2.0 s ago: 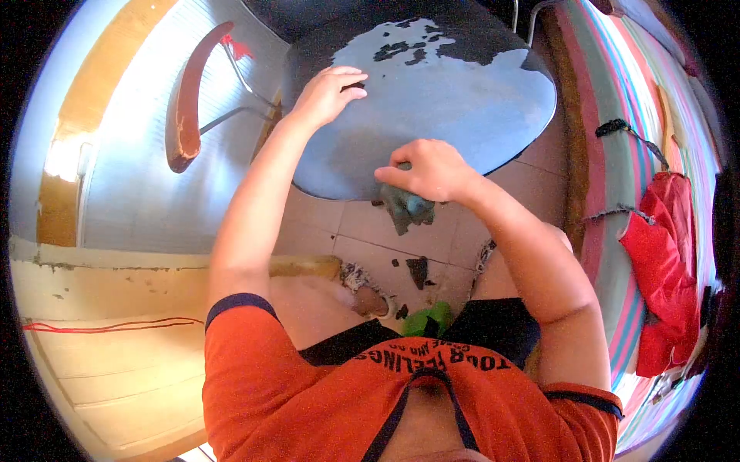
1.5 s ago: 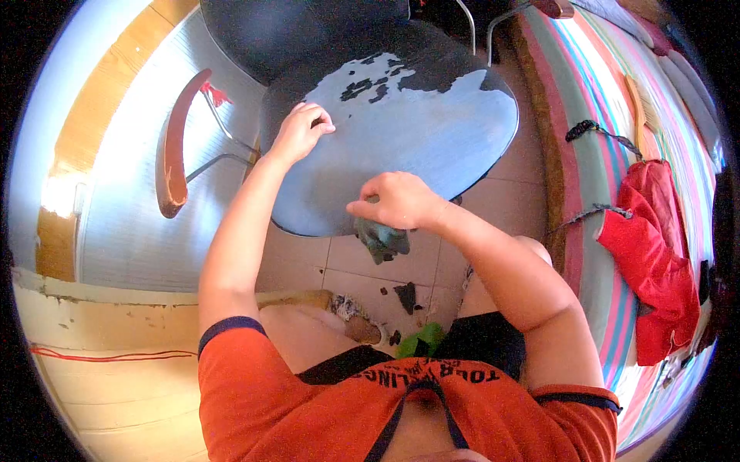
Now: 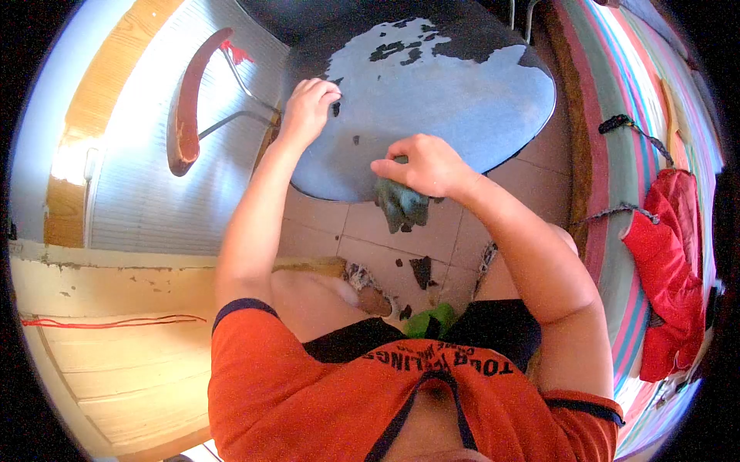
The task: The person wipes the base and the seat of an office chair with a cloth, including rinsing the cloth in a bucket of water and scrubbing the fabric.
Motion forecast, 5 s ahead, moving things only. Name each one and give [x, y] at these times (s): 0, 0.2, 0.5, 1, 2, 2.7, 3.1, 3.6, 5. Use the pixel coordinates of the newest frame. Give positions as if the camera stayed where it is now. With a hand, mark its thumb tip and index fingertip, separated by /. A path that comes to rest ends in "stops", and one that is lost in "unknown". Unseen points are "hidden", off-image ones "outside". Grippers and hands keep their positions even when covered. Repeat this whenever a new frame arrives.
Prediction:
green cloth: [401, 202] [400, 203] [400, 204] [398, 205] [391, 208] [385, 211] [391, 213] [419, 203] [325, 184]
left hand: [334, 94]/[333, 89] [303, 103]/[299, 97] [339, 106]/[331, 93] [305, 73]/[302, 74] [310, 109]/[305, 97] [267, 70]/[266, 73] [277, 70]/[279, 66] [300, 123]/[279, 100] [331, 184]/[316, 149]
right hand: [378, 169]/[394, 167] [376, 172]/[393, 169] [377, 176]/[394, 174] [377, 172]/[394, 172] [373, 181]/[388, 177] [369, 185]/[381, 183] [378, 187]/[388, 183] [406, 166]/[416, 166] [309, 149]/[304, 135]

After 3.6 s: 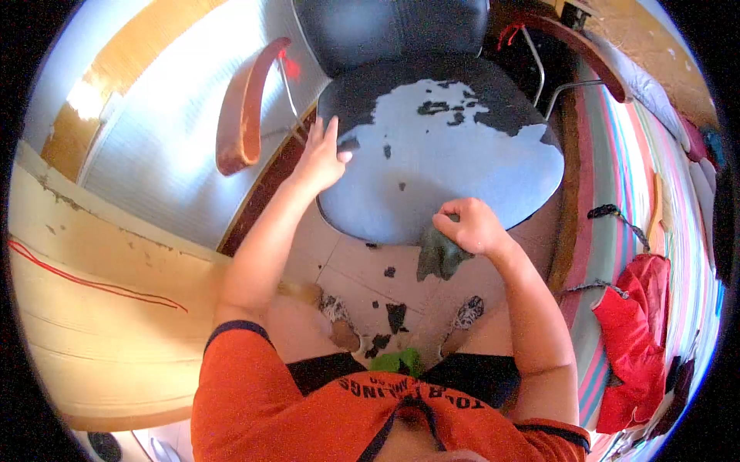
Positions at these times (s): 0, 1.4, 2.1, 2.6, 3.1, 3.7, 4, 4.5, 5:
green cloth: [441, 252] [366, 216] [353, 206] stops
left hand: [343, 149]/[330, 120] [375, 219]/[366, 183] [362, 188]/[353, 179] [360, 187]/[349, 179] [360, 186]/[350, 177] [361, 186]/[346, 170] [362, 188]/[347, 171] [362, 187]/[347, 172] [364, 187]/[352, 177]
right hand: [439, 219]/[444, 220] [368, 184]/[364, 168] [322, 142]/[324, 136] [362, 63]/[363, 69] [363, 132]/[363, 115] [373, 107]/[375, 106] [375, 120]/[375, 111] [370, 118]/[364, 107] [362, 127]/[361, 122]

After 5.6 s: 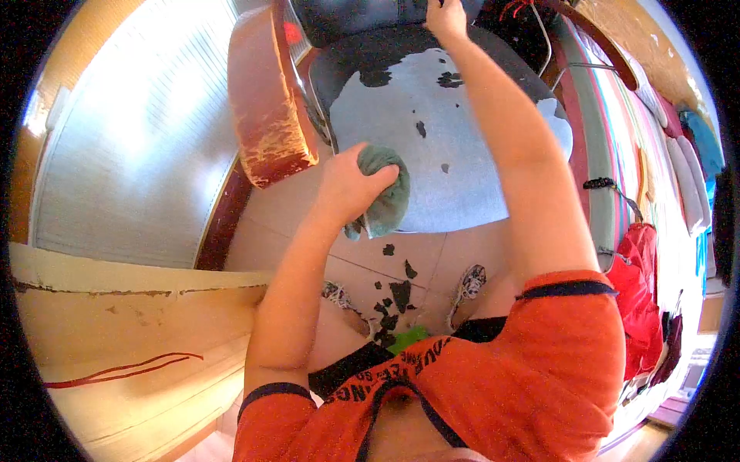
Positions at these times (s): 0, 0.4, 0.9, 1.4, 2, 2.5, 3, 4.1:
left hand: [395, 170]/[378, 162] [393, 164]/[377, 153] [390, 165]/[369, 155] [393, 166]/[370, 154] [392, 167]/[374, 157] [398, 172]/[382, 164] [396, 170]/[381, 165] [406, 174]/[393, 166]
right hand: [427, 0]/[434, 0] [435, 195]/[423, 192] [366, 91]/[378, 77] [435, 21]/[435, 18] [393, 76]/[391, 64] [385, 71]/[382, 67] [408, 32]/[410, 26] [389, 69]/[396, 60]

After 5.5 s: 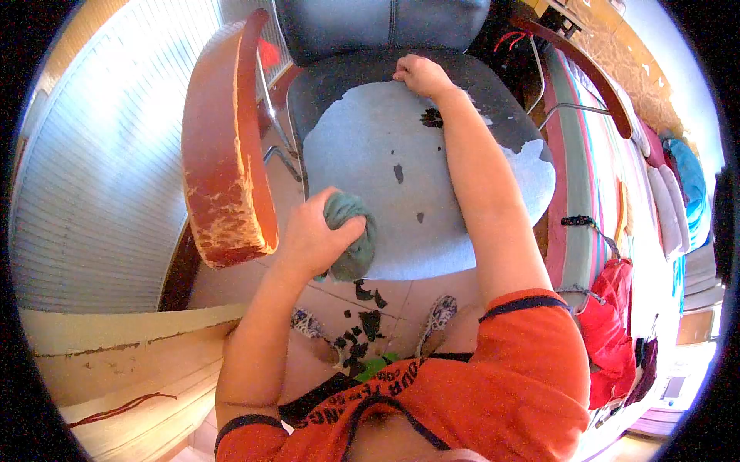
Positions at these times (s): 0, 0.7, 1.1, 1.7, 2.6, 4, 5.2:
black faux-leather scrap: [431, 118] [431, 118] [435, 117] [441, 111] [452, 115] [452, 168] hidden
right hand: [398, 76]/[399, 71] [413, 87]/[417, 83] [428, 129]/[433, 114] [444, 108]/[443, 99] [447, 116]/[450, 108] [453, 174]/[447, 172] [424, 256]/[414, 242]

